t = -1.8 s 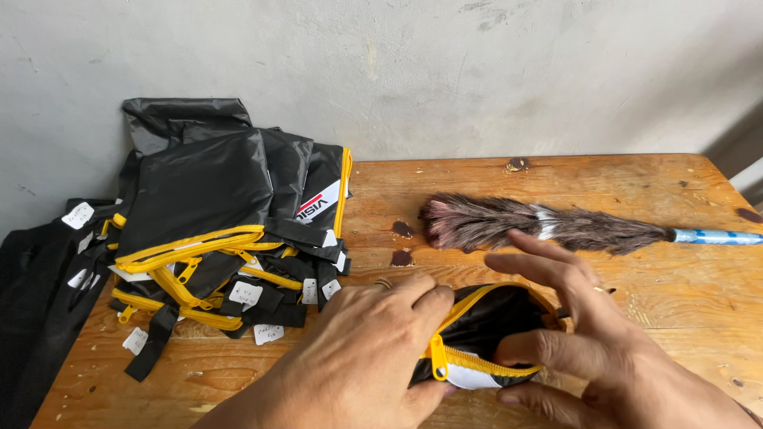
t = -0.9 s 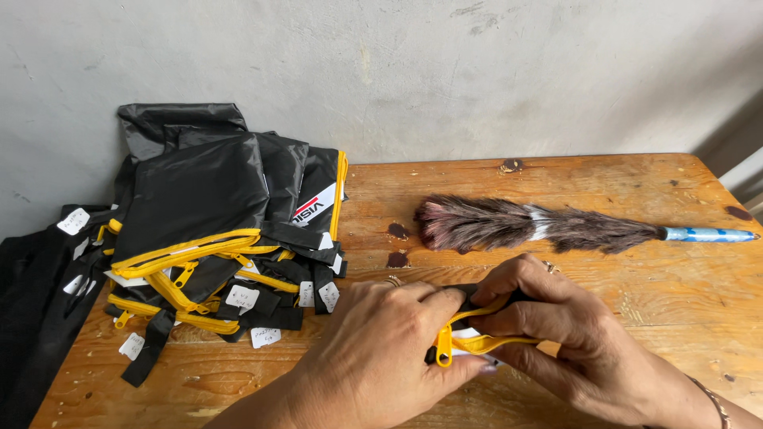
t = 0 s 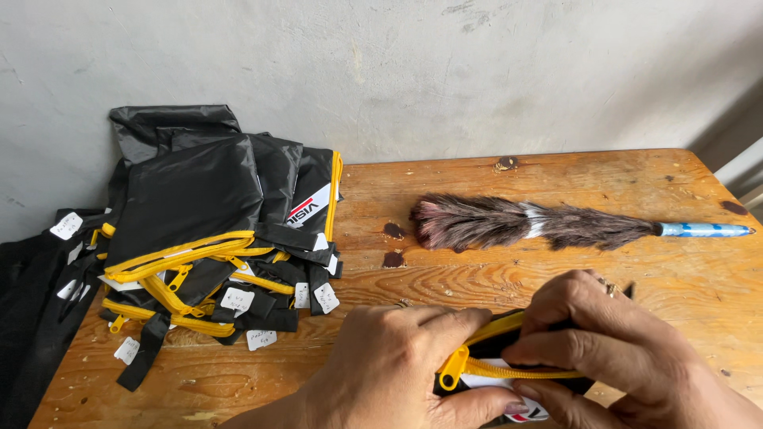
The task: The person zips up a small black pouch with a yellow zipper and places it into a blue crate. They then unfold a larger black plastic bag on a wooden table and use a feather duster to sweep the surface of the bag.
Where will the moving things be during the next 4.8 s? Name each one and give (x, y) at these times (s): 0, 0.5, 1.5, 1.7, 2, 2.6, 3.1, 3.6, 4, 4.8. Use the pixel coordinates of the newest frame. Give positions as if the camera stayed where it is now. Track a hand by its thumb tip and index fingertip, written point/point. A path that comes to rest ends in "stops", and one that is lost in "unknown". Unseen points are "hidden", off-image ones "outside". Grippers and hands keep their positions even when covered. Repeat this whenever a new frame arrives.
small black pouch with yellow zipper: (503, 361) (505, 364) (515, 338) (515, 334) (510, 335) (502, 348) (482, 341) (478, 348) (490, 371) (493, 378)
left hand: (511, 404)/(489, 343) (523, 425)/(501, 321) (518, 407)/(488, 301) (511, 398)/(485, 300) (523, 396)/(485, 319) (508, 395)/(484, 344) (484, 418)/(463, 307) (461, 396)/(466, 357) (472, 415)/(476, 376) (491, 393)/(456, 388)
right hand: (528, 398)/(506, 361) (503, 405)/(513, 386) (502, 397)/(502, 376) (505, 398)/(493, 374) (502, 395)/(490, 383) (494, 395)/(498, 352) (498, 390)/(483, 367) (488, 385)/(489, 366) (514, 398)/(500, 381) (485, 377)/(507, 369)

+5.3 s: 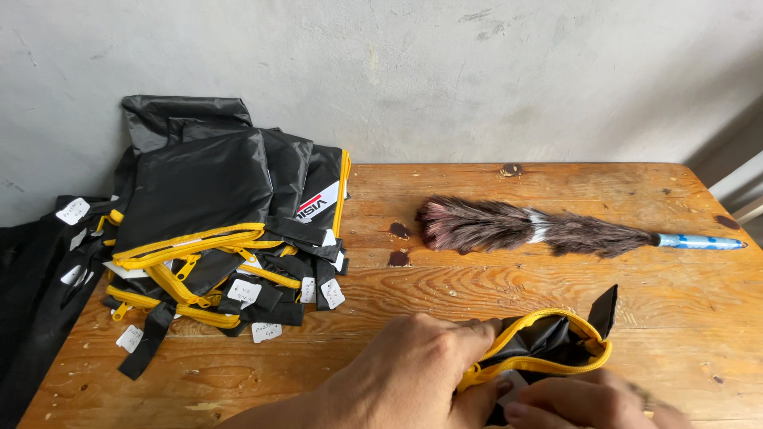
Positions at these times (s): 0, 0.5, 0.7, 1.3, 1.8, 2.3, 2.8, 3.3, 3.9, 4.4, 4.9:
small black pouch with yellow zipper: (536, 355) (524, 352) (525, 341) (507, 321) (506, 319) (505, 330) (484, 366) (497, 364) (444, 340) (455, 354) (499, 349)
left hand: (503, 390)/(499, 370) (501, 428)/(507, 347) (485, 404)/(486, 355) (490, 401)/(493, 317) (484, 402)/(475, 311) (473, 383)/(474, 309) (477, 345)/(496, 296) (493, 322)/(470, 277) outside/(511, 318) (521, 426)/(520, 311) (507, 362)/(490, 300)
right hand: (516, 427)/(518, 405) (507, 409)/(492, 370) (477, 397)/(472, 371) (498, 378)/(483, 366) (508, 356)/(528, 379) (576, 271)/(597, 294) (528, 285)/(527, 298) (494, 293)/(487, 237) (480, 361)/(476, 291) (488, 345)/(488, 286) (522, 299)/(552, 267)

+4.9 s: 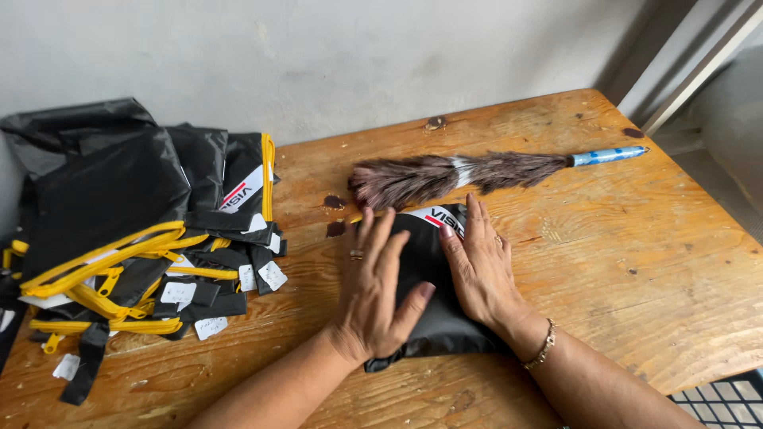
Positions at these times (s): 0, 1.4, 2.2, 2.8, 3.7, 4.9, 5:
small black pouch with yellow zipper: (429, 286) (430, 319) (427, 337) (429, 341) (430, 331) (410, 331) (413, 334)
left hand: (429, 293)/(410, 242) (394, 268)/(389, 254) (382, 276)/(378, 252) (374, 276)/(373, 265) (384, 275)/(326, 236) (463, 369)/(438, 275) (462, 366)/(436, 275)
right hand: (445, 236)/(473, 202) (439, 246)/(436, 250) (447, 262)/(459, 276) (448, 281)/(443, 271) (440, 239)/(464, 275) (409, 352)/(405, 269) (413, 348)/(408, 269)

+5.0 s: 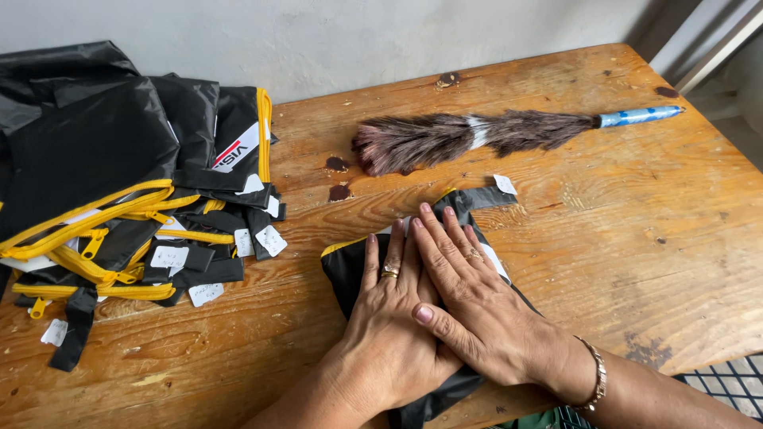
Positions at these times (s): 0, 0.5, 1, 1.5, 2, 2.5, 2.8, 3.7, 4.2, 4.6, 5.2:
small black pouch with yellow zipper: (420, 304) (433, 303) (425, 310) (424, 315) (423, 312) (433, 313) (431, 307) (421, 247) (487, 277) (738, 391) outside
left hand: (472, 338)/(446, 241) (492, 379)/(438, 242) (489, 382)/(452, 241) outside/(415, 279) outside/(383, 281) (501, 378)/(448, 258) (412, 306)/(329, 261) (434, 285)/(416, 245) (475, 301)/(457, 228) outside/(638, 306) outside/(743, 358)
right hand: (420, 319)/(416, 234) (453, 275)/(461, 216) (420, 340)/(418, 253) (409, 349)/(405, 266) (412, 343)/(415, 257) (437, 335)/(430, 255) (464, 293)/(497, 217) (446, 284)/(458, 199) (557, 297)/(570, 250) outside outside

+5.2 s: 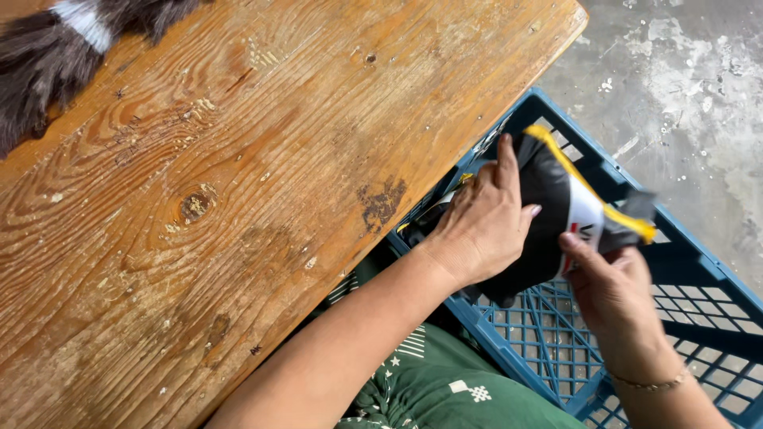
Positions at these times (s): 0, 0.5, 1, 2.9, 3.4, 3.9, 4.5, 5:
small black pouch with yellow zipper: (542, 220) (493, 219) (476, 214) hidden hidden hidden hidden hidden
left hand: (541, 214)/(506, 141) (499, 265)/(484, 202) (507, 289)/(486, 243) (286, 396)/(312, 319) outside outside outside outside
right hand: (568, 247)/(569, 226) (509, 221)/(516, 227) (500, 238)/(503, 287) unknown

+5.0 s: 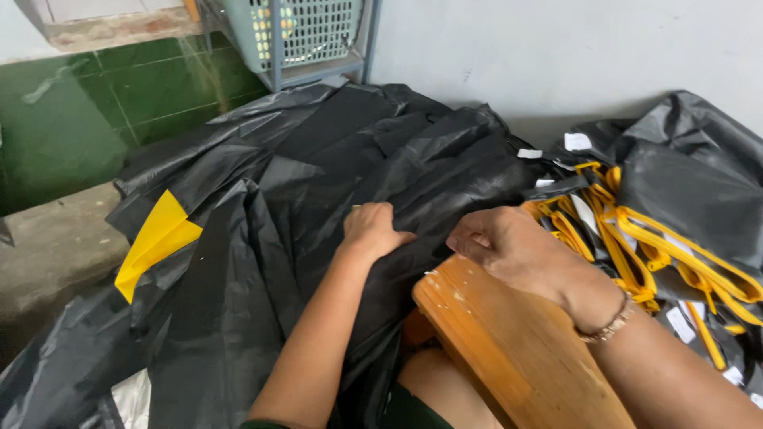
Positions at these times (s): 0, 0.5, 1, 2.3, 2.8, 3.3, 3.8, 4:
large folded black plastic bag with silver stripe: (411, 209) (386, 198) (363, 156) outside outside outside outside outside
left hand: (418, 242)/(393, 227) (366, 214)/(370, 197) (301, 205)/(312, 184) (574, 307)/(516, 272) outside outside outside outside
right hand: (461, 254)/(453, 258) (417, 227)/(427, 229) (400, 211)/(417, 191) outside outside unknown

